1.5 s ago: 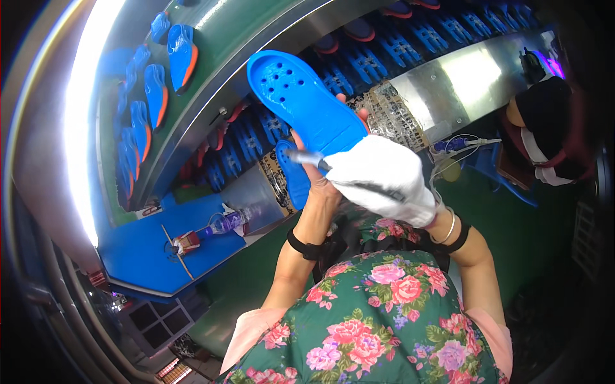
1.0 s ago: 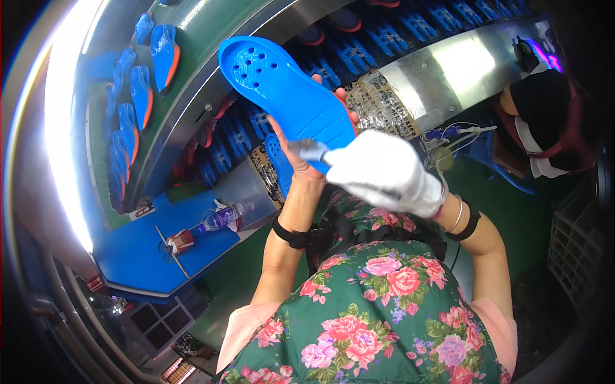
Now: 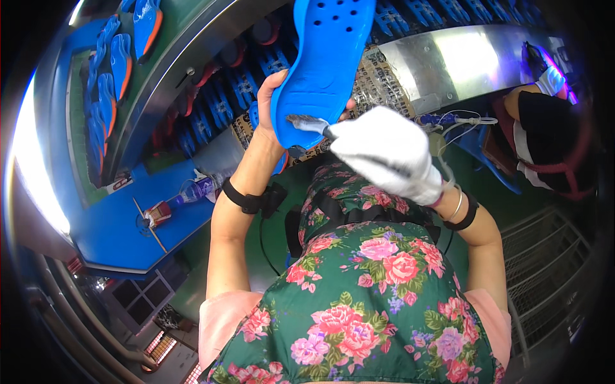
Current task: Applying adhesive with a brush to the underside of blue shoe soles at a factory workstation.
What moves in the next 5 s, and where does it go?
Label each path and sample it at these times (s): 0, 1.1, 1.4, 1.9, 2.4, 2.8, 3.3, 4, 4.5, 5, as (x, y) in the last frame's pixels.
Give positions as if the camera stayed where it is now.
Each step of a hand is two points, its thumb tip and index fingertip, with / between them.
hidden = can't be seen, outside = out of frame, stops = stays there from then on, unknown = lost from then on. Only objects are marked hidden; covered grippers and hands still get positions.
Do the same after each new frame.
adhesive brush with black handle: (332, 132) (316, 171) (367, 60) (337, 162) (401, 124) (356, 121) (365, 111) (392, 126) (415, 105) (384, 73)
blue shoe sole with orange edge: (323, 69) (317, 74) (328, 96) (298, 77) (243, 52) outside stops
blue shoe sole with orange edge: hidden hidden hidden hidden hidden hidden hidden outside (295, 63) (349, 106)
left hand: (275, 67)/(340, 61) (275, 75)/(336, 73) (295, 93)/(351, 90) (267, 86)/(324, 69) (184, 92)/(269, 27) (153, 25)/outside outside (159, 26)/(169, 20) (298, 87)/(308, 59) (280, 91)/(348, 64)
right hand: (350, 161)/(338, 153) (333, 178)/(328, 168) (379, 80)/(372, 67) (351, 166)/(344, 150) (411, 131)/(406, 117) (367, 124)/(361, 113) (372, 116)/(369, 105) (397, 129)/(393, 120) (425, 119)/(422, 102) (401, 98)/(399, 76)

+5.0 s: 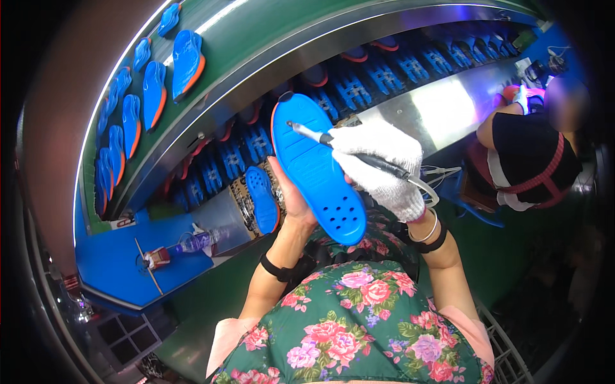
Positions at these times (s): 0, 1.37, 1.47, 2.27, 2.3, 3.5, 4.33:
adhesive brush with black handle: (330, 141) (311, 174) (308, 199) (324, 199) (325, 196) (344, 164) (330, 133)
blue shoe sole with orange edge: (316, 168) (292, 161) (287, 157) (278, 154) (279, 152) (331, 166) (325, 166)
left hand: (265, 158)/(314, 135) (246, 158)/(299, 137) (244, 158)/(304, 140) (232, 156)/(287, 131) (234, 151)/(291, 128) (317, 161)/(335, 152) (293, 177)/(336, 159)
right hand: (344, 157)/(339, 142) (323, 202)/(312, 192) (323, 212)/(311, 206) (333, 225)/(324, 217) (333, 223)/(325, 215) (355, 174)/(351, 167) (348, 169)/(332, 148)

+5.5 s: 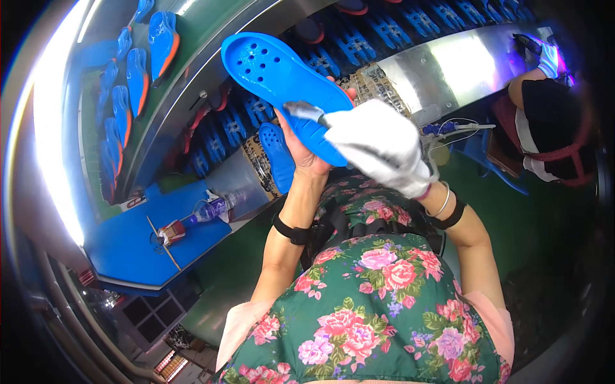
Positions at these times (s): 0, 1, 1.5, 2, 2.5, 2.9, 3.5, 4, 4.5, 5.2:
adhesive brush with black handle: (328, 122) (333, 164) (339, 177) (338, 161) (351, 136) (365, 100) (387, 144) (371, 135) (392, 131) (412, 125)
blue shoe sole with orange edge: (291, 96) (313, 83) (349, 94) (354, 95) (333, 90) (332, 101) (260, 75) hidden hidden (178, 17)
left hand: (266, 112)/(324, 82) (263, 101)/(337, 82) (300, 96)/(352, 98) (304, 99)/(353, 99) (292, 95)/(341, 91) (298, 109)/(345, 101) (204, 123)/(281, 61) (170, 33)/(218, 10) outside (272, 74)/(237, 57)
right hand: (343, 151)/(335, 136) (350, 184)/(340, 178) (358, 200)/(340, 193) (354, 189)/(345, 179) (364, 154)/(359, 144) (371, 128)/(360, 117) (391, 158)/(386, 143) (371, 140)/(367, 130) (393, 133)/(392, 126) (418, 131)/(415, 119)

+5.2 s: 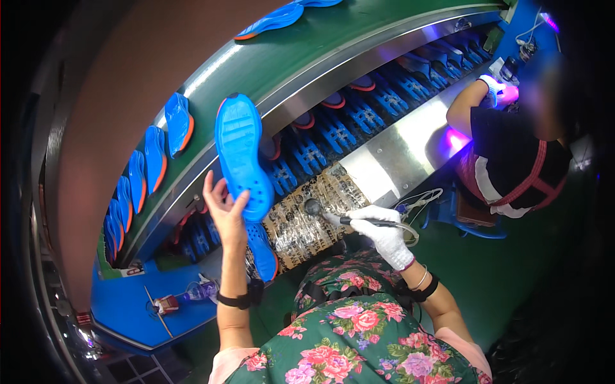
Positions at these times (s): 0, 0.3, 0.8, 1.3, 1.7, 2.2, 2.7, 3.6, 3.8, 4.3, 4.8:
adhesive brush with black handle: (350, 221) (345, 209) (303, 192) (282, 210) (287, 204) (286, 230) (286, 262) (292, 273) (295, 267) (308, 218) (316, 226)
blue shoe sole with orange edge: (242, 156) (281, 190) (297, 215) (296, 219) (288, 219) (277, 212) (258, 212) (283, 209) (287, 209) (301, 219) (301, 209)
left hand: (243, 190)/(219, 174) (276, 202)/(289, 186) (250, 209)/(294, 184) (252, 214)/(295, 189) (248, 215)/(284, 192) (240, 211)/(283, 189) (224, 218)/(273, 198) (239, 189)/(297, 192) (245, 186)/(301, 193) (284, 211)/(307, 203) (258, 223)/(306, 204)
right hand: (356, 224)/(352, 215) (354, 217)/(351, 204) (318, 207)/(312, 196) (301, 228)/(288, 214) (300, 226)/(290, 214) (302, 249)/(290, 243) (302, 269)/(291, 262) (305, 279)/(293, 274) (308, 272)/(300, 266) (321, 226)/(315, 217) (326, 238)/(321, 230)

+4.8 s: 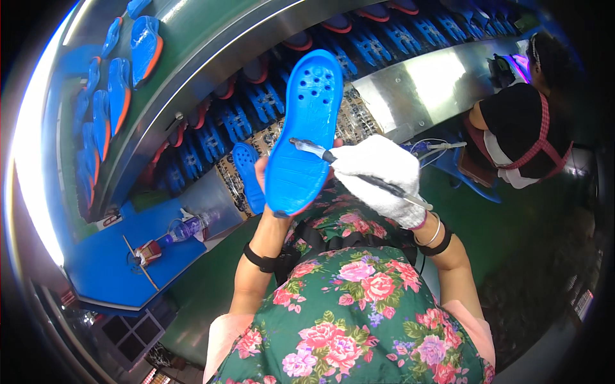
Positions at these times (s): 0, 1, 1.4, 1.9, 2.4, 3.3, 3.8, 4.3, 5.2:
adhesive brush with black handle: (332, 158) (306, 113) (302, 127) (300, 157) (304, 181) (311, 203) (297, 196) (332, 73) (328, 150)
blue shoe sole with orange edge: (306, 134) (297, 123) (277, 106) (260, 98) (263, 105) (316, 116) (306, 109) (298, 124) (168, 16)
left hand: (250, 151)/(311, 128) (274, 144)/(309, 122) (248, 126)/(306, 93) (230, 121)/(290, 82) (225, 118)/(299, 86) (257, 126)/(325, 107) (254, 121)/(317, 108) (263, 130)/(319, 120) (144, 61)/(198, 17)
right hand: (344, 175)/(341, 165) (326, 150)/(317, 135) (319, 160)/(313, 147) (318, 173)/(311, 158) (319, 196)/(310, 187) (328, 217)/(320, 208) (315, 214)/(308, 207) (342, 105)/(331, 95) (338, 155)/(333, 143)

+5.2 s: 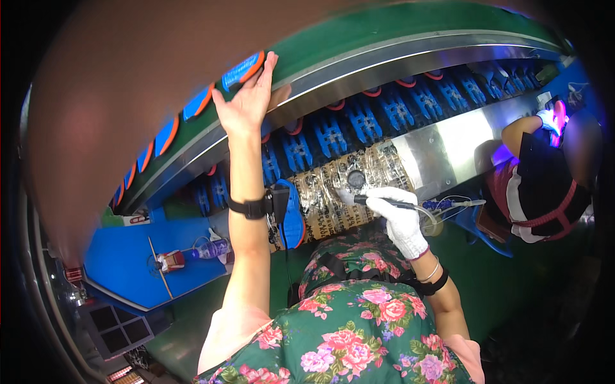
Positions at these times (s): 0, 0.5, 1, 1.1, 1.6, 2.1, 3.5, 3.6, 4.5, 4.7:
adhesive brush with black handle: (364, 200) (382, 191) (419, 194) (415, 194) (429, 181) (417, 153) (368, 194) (380, 179) (365, 228) (367, 220)
blue shoe sole with orange edge: hidden hidden (316, 2) (305, 18) (323, 129) (372, 176) (348, 180) (348, 183) (328, 160) (332, 156)
left hand: (211, 85)/(266, 58) (368, 17)/outside (310, 19)/(300, 15) (278, 35)/(280, 34) (327, 148)/(327, 131) (314, 169)/(380, 146) (306, 174)/(344, 153) (306, 171)/(345, 150) (283, 153)/(352, 152) (285, 146)/(355, 147)
right hand: (372, 204)/(369, 194) (388, 197)/(386, 188) (422, 199)/(422, 191) (420, 200)/(418, 192) (439, 190)/(439, 177) (426, 168)/(427, 152) (382, 212)/(380, 200) (385, 209)/(383, 197) (377, 235)/(375, 227) (373, 244)/(367, 236)

